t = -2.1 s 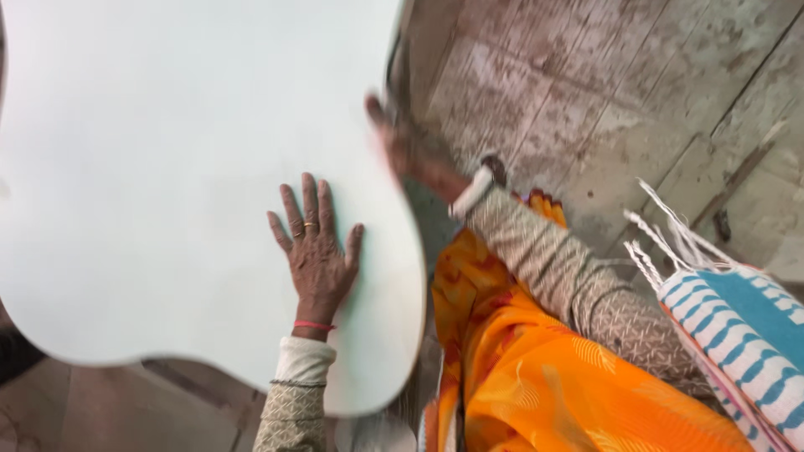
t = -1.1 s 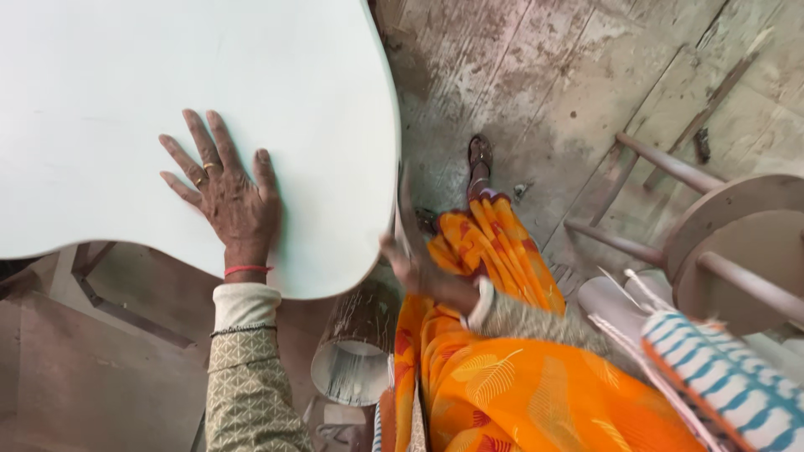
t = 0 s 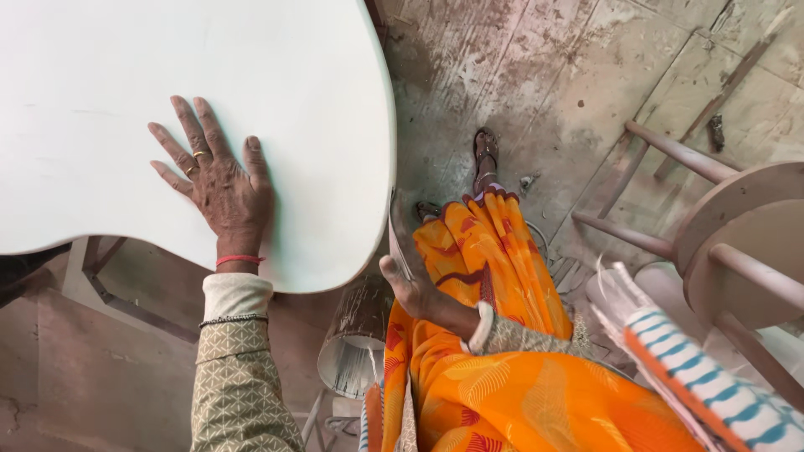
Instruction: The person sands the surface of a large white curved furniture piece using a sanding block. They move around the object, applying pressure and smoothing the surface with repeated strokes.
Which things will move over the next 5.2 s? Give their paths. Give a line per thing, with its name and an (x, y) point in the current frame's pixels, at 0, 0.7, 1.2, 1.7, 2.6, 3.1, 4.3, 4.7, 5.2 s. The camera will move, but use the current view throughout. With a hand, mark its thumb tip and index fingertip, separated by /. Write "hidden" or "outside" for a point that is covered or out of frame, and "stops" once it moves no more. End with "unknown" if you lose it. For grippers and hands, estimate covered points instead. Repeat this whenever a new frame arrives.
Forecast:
flat sanding block: (397, 239) (403, 153) (405, 229) (354, 248) (415, 269) (406, 154) (395, 149) (405, 173) (342, 239)
left hand: (252, 134)/(200, 98) (257, 128)/(201, 90) (277, 112)/(221, 75) (233, 269)/(244, 209) (428, 261)/(416, 250) (390, 132)/(378, 166) (398, 134)/(386, 153) (415, 151)/(398, 175) (362, 242)/(335, 237)
right hand: (392, 253)/(395, 194) (401, 170)/(390, 117) (382, 252)/(376, 210) (356, 238)/(346, 209) (242, 163)/(186, 159) (199, 149)/(146, 138) (199, 151)/(139, 140) (220, 166)/(160, 156) (213, 137)/(153, 132)

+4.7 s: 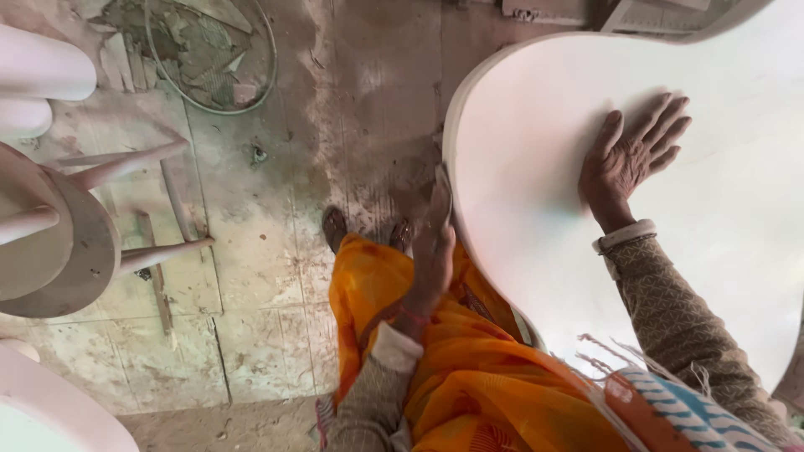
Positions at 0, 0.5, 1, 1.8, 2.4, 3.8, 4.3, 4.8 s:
flat sanding block: (443, 196) (484, 99) (573, 76) (534, 86) (547, 88) (669, 69) (646, 84) (615, 91)
left hand: (448, 226)/(445, 186) (466, 114)/(488, 91) (563, 73)/(586, 72) (510, 79)/(526, 92) (531, 79)/(536, 93) (650, 93)/(670, 80) (631, 108)/(638, 106) (606, 105)/(606, 112)
right hand: (613, 114)/(669, 95) (621, 143)/(675, 122) (616, 168)/(668, 149) (578, 165)/(636, 150) (561, 162)/(615, 149) (555, 175)/(598, 167) (548, 177)/(587, 169) (544, 173)/(580, 167)

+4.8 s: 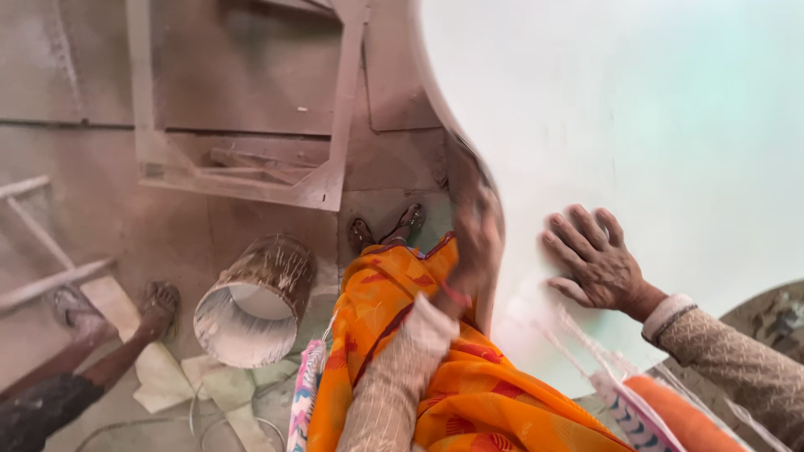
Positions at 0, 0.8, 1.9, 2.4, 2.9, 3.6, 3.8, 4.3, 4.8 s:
flat sanding block: (467, 166) (467, 169) (356, 177) (195, 296) (222, 287) (232, 304) (234, 312) (230, 313) (216, 345)
left hand: (485, 191)/(486, 171) (477, 203)/(459, 159) (347, 176)/(371, 192) (170, 292)/(192, 284) (202, 289)/(222, 286) (216, 303)/(233, 305) (218, 311)/(235, 316) (215, 319)/(224, 313) (198, 349)/(209, 345)
right hand: (551, 282)/(547, 229) (549, 286)/(547, 236) (563, 224)/(579, 169) (489, 63)/(576, 34) (488, 85)/(550, 12) (485, 77)/(541, 2) (483, 79)/(541, 7) (489, 78)/(541, 6) (490, 83)/(539, 14)

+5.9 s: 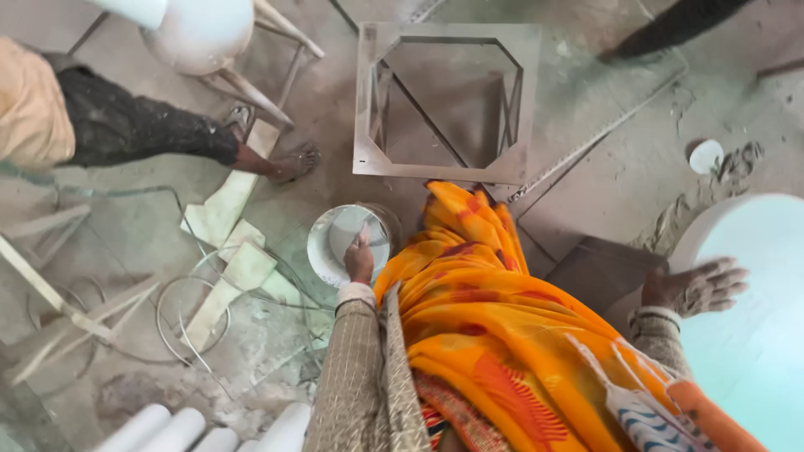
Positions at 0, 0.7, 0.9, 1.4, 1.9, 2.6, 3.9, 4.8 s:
flat sanding block: (363, 235) (430, 198) (413, 206) (409, 204) (406, 205) (405, 216) (600, 357) (648, 326)
left hand: (362, 224)/(363, 226) (433, 191)/(430, 189) (418, 194)/(416, 194) (411, 197)/(407, 194) (408, 197)/(402, 194) (408, 206)/(406, 202) (590, 384)/(597, 351) (635, 355)/(644, 326)
right hand: (664, 259)/(744, 258) (660, 258)/(746, 246) (659, 255)/(744, 242) (655, 258)/(735, 242) (651, 262)/(733, 246) (665, 262)/(747, 246) (746, 397)/(791, 409) (739, 415)/(786, 427)

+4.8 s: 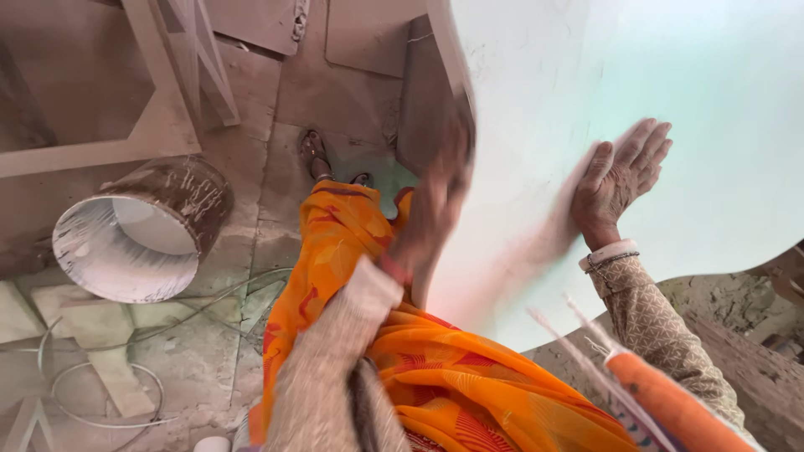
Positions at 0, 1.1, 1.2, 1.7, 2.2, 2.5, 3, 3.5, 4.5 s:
flat sanding block: (462, 123) (439, 44) outside outside outside outside outside outside outside
left hand: (464, 171)/(460, 126) (449, 90)/(445, 60) (429, 4)/(434, 16) outside outside outside outside outside outside
right hand: (605, 145)/(652, 122) (598, 145)/(646, 123) (597, 147)/(647, 125) (593, 168)/(639, 147) (608, 127)/(648, 137) (607, 132)/(649, 139) (607, 138)/(647, 145) (606, 142)/(647, 149) unknown

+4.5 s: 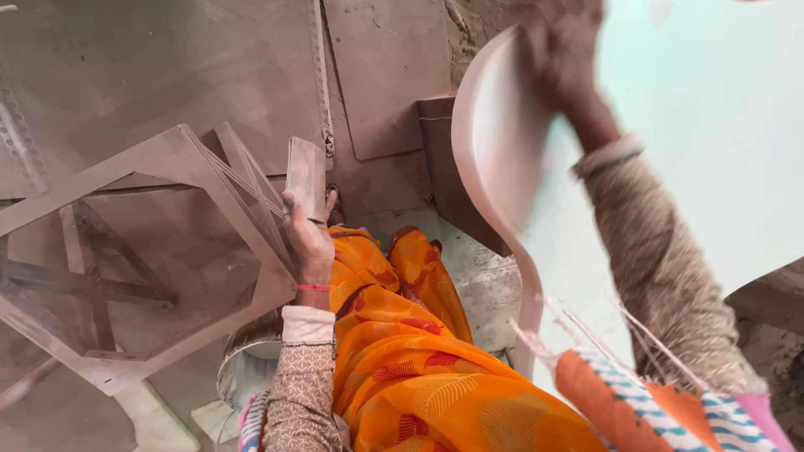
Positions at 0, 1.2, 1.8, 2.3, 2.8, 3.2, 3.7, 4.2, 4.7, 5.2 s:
flat sanding block: (305, 178) (455, 146) (460, 172) (466, 87) (497, 35) (465, 82) (459, 127) (473, 115) (524, 92) (601, 75)
left hand: (285, 191)/(297, 172) (453, 180)/(456, 136) (457, 200)/(462, 158) (467, 118)/(468, 81) (469, 63)/(478, 48) (469, 99)/(478, 73) (448, 135)/(460, 120) (462, 114)/(478, 108) (513, 103)/(528, 90) (570, 102)/(590, 85)

